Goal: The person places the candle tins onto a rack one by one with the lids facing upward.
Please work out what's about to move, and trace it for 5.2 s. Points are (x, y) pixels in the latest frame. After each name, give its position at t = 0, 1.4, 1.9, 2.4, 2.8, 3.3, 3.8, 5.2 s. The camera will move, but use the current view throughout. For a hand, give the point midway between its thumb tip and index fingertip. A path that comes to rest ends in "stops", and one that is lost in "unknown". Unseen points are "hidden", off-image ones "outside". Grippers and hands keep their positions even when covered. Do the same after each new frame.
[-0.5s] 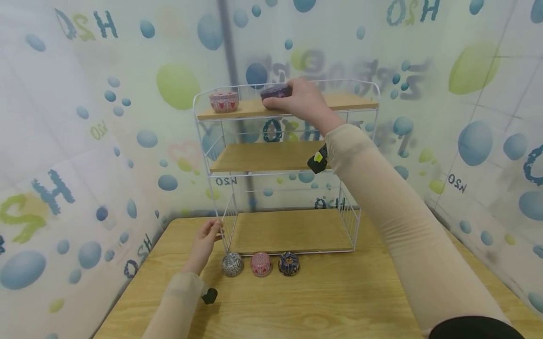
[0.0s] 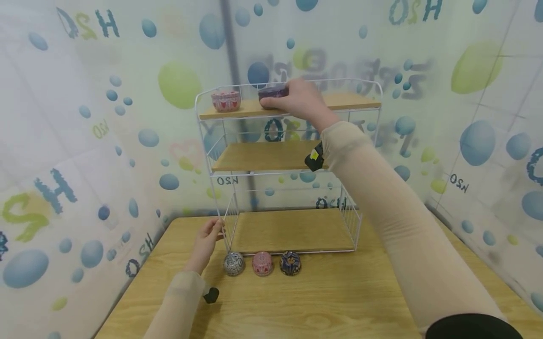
purple candle tin: (274, 96) (260, 98) stops
right hand: (267, 103) (256, 105) (265, 93) (278, 122) (284, 169) (285, 222) (285, 243) (282, 255)

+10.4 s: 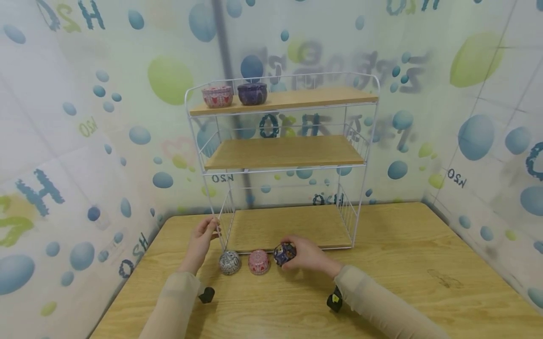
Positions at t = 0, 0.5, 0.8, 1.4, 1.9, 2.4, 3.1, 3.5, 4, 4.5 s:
dark blue floral candle tin: (285, 254) (286, 250) (286, 250) (288, 249) (289, 247) (291, 247) stops
right hand: (277, 255) (277, 252) (278, 250) (279, 247) (279, 248) (280, 248) (281, 248) (282, 246) stops

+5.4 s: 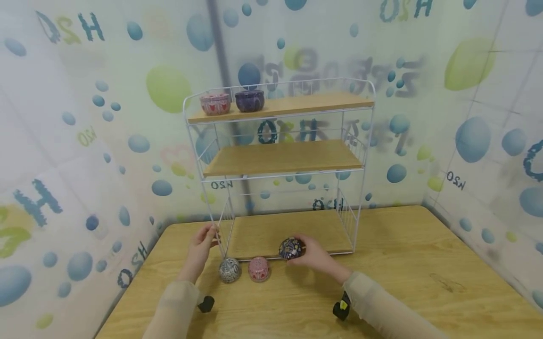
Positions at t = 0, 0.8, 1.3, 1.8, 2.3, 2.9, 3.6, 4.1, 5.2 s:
dark blue floral candle tin: (292, 249) (292, 248) (294, 249) (294, 246) (293, 244) (294, 242) (293, 238) (293, 234) (294, 225)
right hand: (285, 250) (285, 250) (287, 250) (286, 248) (286, 246) (286, 243) (286, 239) (286, 236) (287, 226)

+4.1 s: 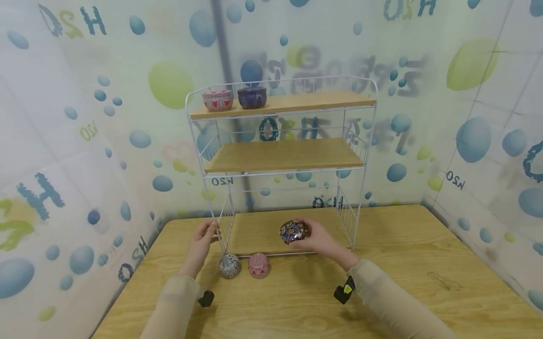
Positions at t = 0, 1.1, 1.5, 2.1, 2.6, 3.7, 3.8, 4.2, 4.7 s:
dark blue floral candle tin: (294, 232) (294, 223) (295, 220) (294, 216) (294, 209) (296, 202) (296, 202) (297, 200) (297, 194)
right hand: (287, 233) (288, 223) (288, 221) (287, 216) (286, 211) (288, 203) (288, 204) (289, 200) (289, 195)

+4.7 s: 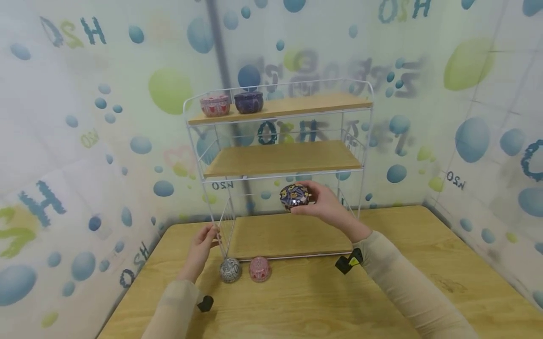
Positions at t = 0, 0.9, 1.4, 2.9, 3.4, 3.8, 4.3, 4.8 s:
dark blue floral candle tin: (295, 197) (295, 190) (298, 185) (301, 166) (300, 160) (299, 155) (295, 150) (290, 140)
right hand: (288, 198) (289, 191) (291, 185) (295, 166) (293, 159) (292, 154) (289, 149) (284, 139)

